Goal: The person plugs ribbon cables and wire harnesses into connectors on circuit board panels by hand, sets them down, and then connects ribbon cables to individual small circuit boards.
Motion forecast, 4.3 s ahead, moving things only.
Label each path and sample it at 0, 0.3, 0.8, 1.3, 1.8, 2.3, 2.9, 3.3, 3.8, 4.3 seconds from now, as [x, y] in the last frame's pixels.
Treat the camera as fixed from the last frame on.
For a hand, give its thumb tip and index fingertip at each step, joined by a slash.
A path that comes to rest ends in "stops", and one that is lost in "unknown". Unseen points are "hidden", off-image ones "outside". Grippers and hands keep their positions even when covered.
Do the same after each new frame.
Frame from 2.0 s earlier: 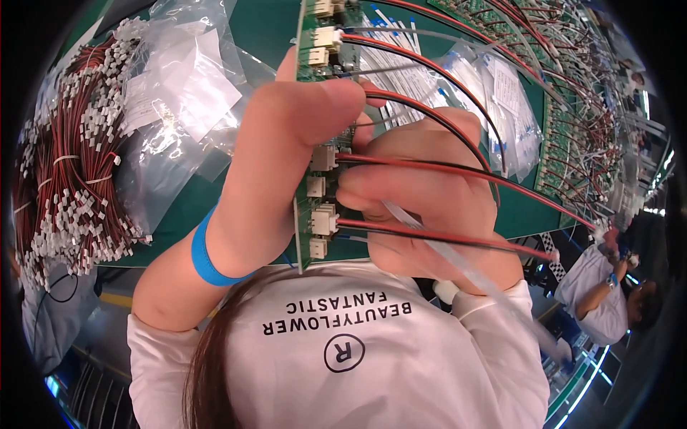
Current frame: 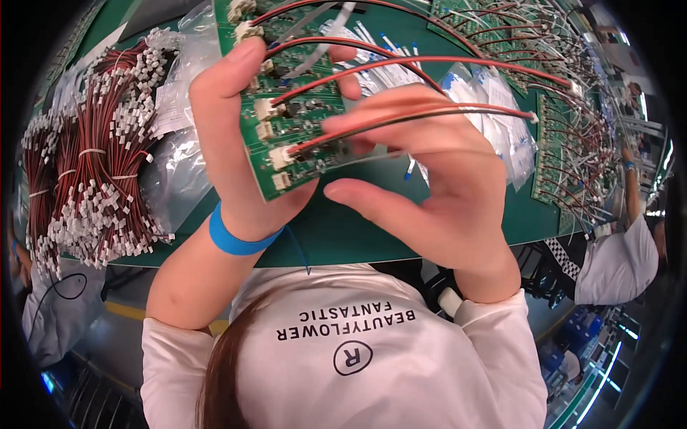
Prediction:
green circuit board panel with wires: [290, 80] [292, 98] [274, 66] [264, 49] [272, 14] [290, 20] [288, 78] [300, 84] [292, 69] [280, 80]
white ribbon cable with blue tips: [413, 148] [460, 148] [298, 232] [325, 259] hidden hidden [479, 242] [480, 230] [366, 163] [368, 226]
left hand: [230, 58]/[329, 38] [251, 49]/[318, 51] [245, 74]/[315, 55] [226, 82]/[326, 56] [205, 91]/[331, 68] [215, 75]/[311, 41] [266, 53]/[345, 57] [285, 52]/[347, 63] [253, 82]/[320, 76] [270, 177]/[291, 159]
right hand: [354, 180]/[356, 135] [337, 186]/[332, 166] [341, 200]/[331, 185] [320, 214]/[324, 200] [313, 219]/[324, 212] [334, 219]/[342, 212] [344, 195]/[353, 185] [347, 196]/[359, 185] [309, 175]/[309, 165] [296, 177]/[294, 165]

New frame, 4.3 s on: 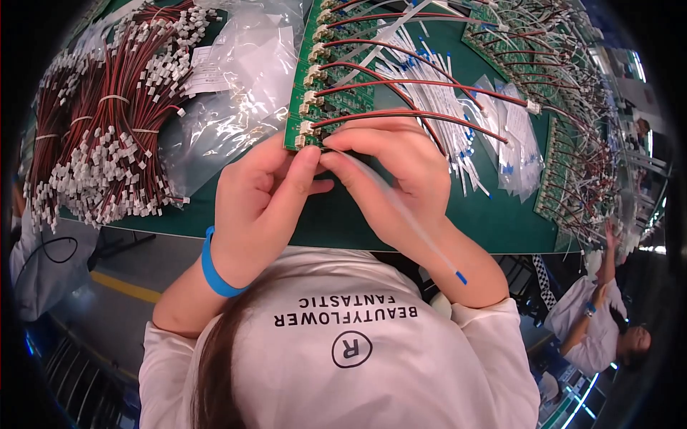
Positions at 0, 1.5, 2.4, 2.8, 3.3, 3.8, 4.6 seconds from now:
green circuit board panel with wires: [337, 59] [376, 55] [393, 65] [432, 17] [417, 16] [408, 18] [363, 31]
white ribbon cable with blue tips: [399, 209] [429, 110] hidden hidden [520, 167] [512, 92] [513, 163]
left hand: [310, 149]/[331, 135] [269, 81]/[346, 91] [366, 46]/[425, 73] outside/[460, 71] outside/[442, 59] outside/[432, 59] outside/[416, 25]
right hand: [334, 153]/[337, 140] [392, 120]/[379, 108] [478, 172]/[485, 147] [518, 107]/[532, 94] [469, 115]/[479, 102] [479, 95]/[473, 85] [440, 105]/[445, 88]

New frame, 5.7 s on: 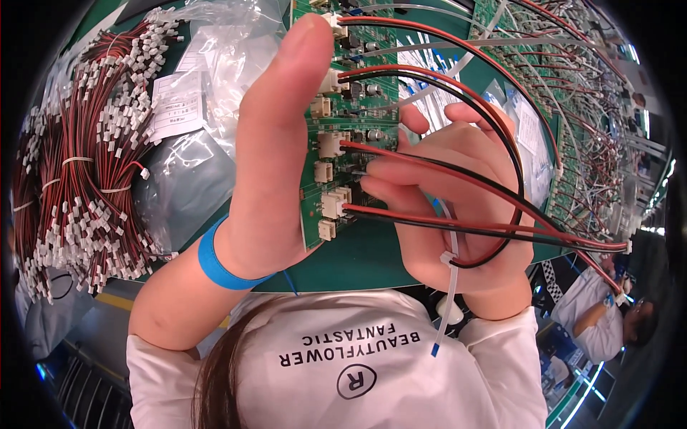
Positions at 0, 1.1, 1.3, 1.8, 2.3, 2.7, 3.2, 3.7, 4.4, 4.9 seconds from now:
green circuit board panel with wires: [352, 91] [362, 80] [360, 46] outside outside outside [326, 20] [319, 26] [370, 50] [371, 82]
white ribbon cable with blue tips: [452, 252] [440, 269] [399, 277] [386, 134] [360, 68] [341, 27] [344, 191] [434, 85] [528, 183] hidden
white ribbon cable with blue tips: hidden hidden hidden hidden hidden [464, 110] [480, 195] [489, 190] [505, 182] [523, 197]
left hand: [232, 53]/[371, 22] [229, 76]/[363, 48] [249, 69]/[368, 56] outside outside outside outside outside/[371, 1] [245, 30]/outside [283, 55]/[361, 2]
right hand: [397, 183]/[376, 181] [364, 188]/[356, 184] [360, 185]/[362, 183] [444, 100]/[459, 84] [444, 91]/[444, 90] [473, 74]/[471, 68] [482, 115]/[480, 89] [462, 116]/[462, 97] [433, 196]/[462, 167] [415, 201]/[439, 188]

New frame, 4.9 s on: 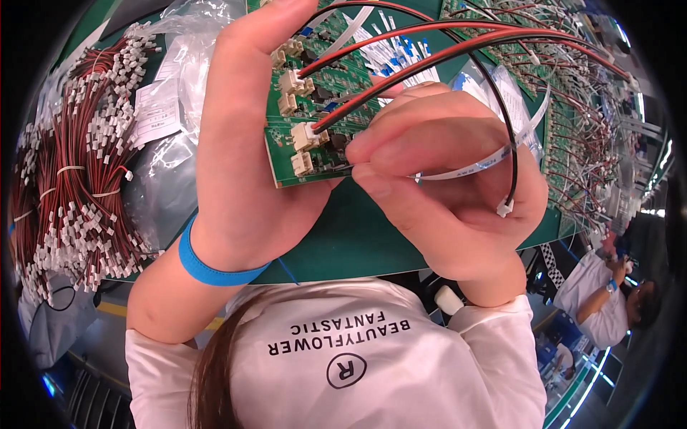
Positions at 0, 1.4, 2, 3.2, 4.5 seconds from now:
green circuit board panel with wires: [317, 64] [308, 78] [299, 73] [307, 64] [294, 80]
white ribbon cable with blue tips: hidden [470, 141] [458, 156] hidden [490, 130]
white ribbon cable with blue tips: [488, 161] [464, 172] [437, 174] [431, 143] [410, 158]
left hand: [230, 52]/outside [269, 85]/[283, 18] [349, 146]/[330, 14] [256, 58]/[292, 16] [330, 131]/[289, 12]
right hand: [375, 176]/[389, 157] [362, 168]/[371, 161] [353, 159]/[353, 159] [352, 177]/[360, 148] [326, 172]/[327, 164]

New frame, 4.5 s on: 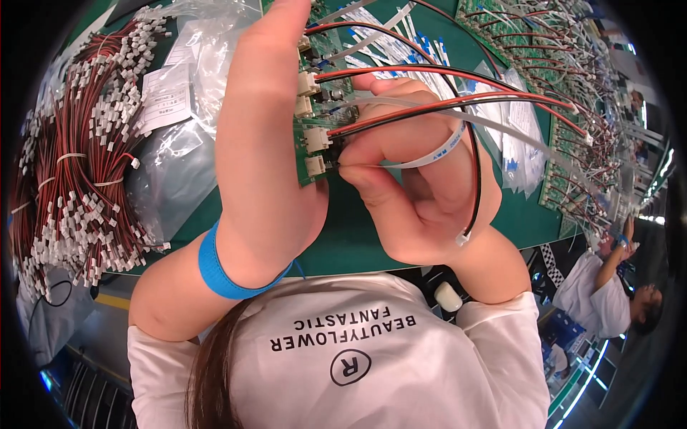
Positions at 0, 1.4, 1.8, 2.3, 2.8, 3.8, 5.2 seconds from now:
green circuit board panel with wires: [325, 70] [320, 53] [330, 18] outside outside [432, 11] [350, 54]
white ribbon cable with blue tips: [515, 134] [516, 113] [393, 21] [310, 64] [105, 380] [83, 350] [432, 172]
white ribbon cable with blue tips: [435, 156] [427, 133] [449, 114] [485, 87] [452, 188] [571, 147] [526, 202]
left hand: [355, 124]/outside [312, 48]/[328, 6] [287, 7]/[389, 20] outside/[450, 24] unknown
right hand: [348, 165]/[354, 157] [356, 167]/[364, 147] [418, 154]/[418, 157] [517, 156]/[515, 170] [511, 184]/[495, 151] [590, 179]/[611, 160] [457, 212]/[521, 200]

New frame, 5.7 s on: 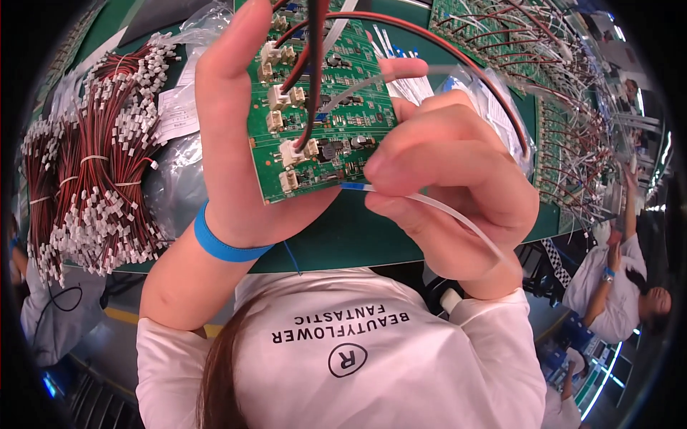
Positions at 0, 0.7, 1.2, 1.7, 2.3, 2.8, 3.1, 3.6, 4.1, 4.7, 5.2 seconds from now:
green circuit board panel with wires: [320, 80] [327, 92] [330, 93] [328, 100] [329, 102] [311, 72] [291, 58] [255, 39] [232, 33] [308, 56] [281, 56]
white ribbon cable with blue tips: [429, 70] [454, 83] [461, 82] [454, 136] [451, 141] [353, 63] [296, 33] [279, 10] outside [258, 14] [269, 10]
white ribbon cable with blue tips: [440, 206] [459, 194] [453, 194] [440, 219] [429, 197] [356, 178] stops
white ribbon cable with blue tips: hidden hidden hidden hidden hidden hidden hidden hidden [428, 50] [459, 153] hidden
left hand: [168, 78]/[276, 12] [290, 112]/[255, 14] [359, 144]/[275, 11] [326, 114]/[254, 37] [209, 51]/[323, 21] [251, 22]/[365, 26] [222, 10]/outside [209, 23]/outside [180, 24]/outside [184, 24]/[348, 5] [165, 46]/[342, 1]
right hand: [374, 201]/[386, 182] [377, 172]/[382, 155] [371, 172]/[380, 159] [367, 180]/[372, 172] [372, 198]/[373, 177] [496, 85]/[415, 117] [419, 151]/[422, 140] [406, 95]/[417, 87] [435, 78]/[421, 74] [428, 108]/[420, 108] [426, 81]/[382, 55]

